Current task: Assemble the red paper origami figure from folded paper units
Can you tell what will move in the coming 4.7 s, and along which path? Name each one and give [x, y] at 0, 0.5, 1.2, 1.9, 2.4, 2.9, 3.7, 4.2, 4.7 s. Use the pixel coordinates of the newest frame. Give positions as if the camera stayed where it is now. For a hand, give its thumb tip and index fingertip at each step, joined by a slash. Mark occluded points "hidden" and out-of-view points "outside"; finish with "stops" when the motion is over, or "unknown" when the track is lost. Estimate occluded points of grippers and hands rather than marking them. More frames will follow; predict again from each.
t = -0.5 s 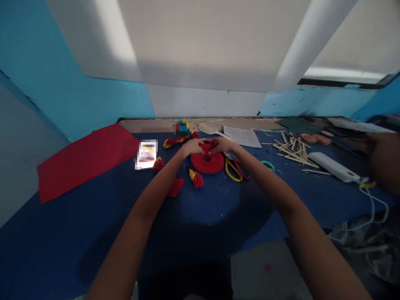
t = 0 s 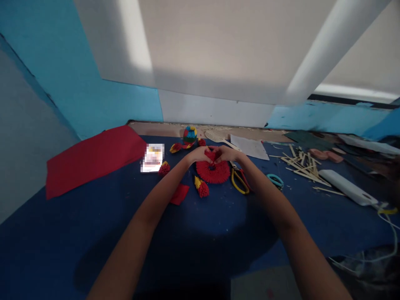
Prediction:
right hand: [212, 162]/[212, 160] [214, 162]/[210, 155] [214, 163]/[207, 152] [214, 163]/[209, 150] [214, 163]/[210, 150] [210, 154]/[210, 152] [213, 160]/[207, 151] [215, 159]/[213, 154] [216, 161]/[215, 153]

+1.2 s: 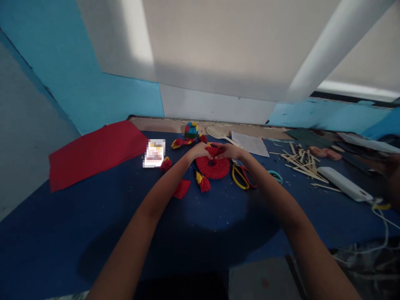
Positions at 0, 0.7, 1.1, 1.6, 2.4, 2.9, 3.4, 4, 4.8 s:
right hand: [215, 158]/[209, 148] [215, 159]/[210, 145] [216, 159]/[211, 146] [211, 150]/[211, 147] [214, 155]/[208, 147] [217, 154]/[214, 150] [218, 157]/[216, 149] [217, 155]/[217, 149] [218, 157]/[219, 152]

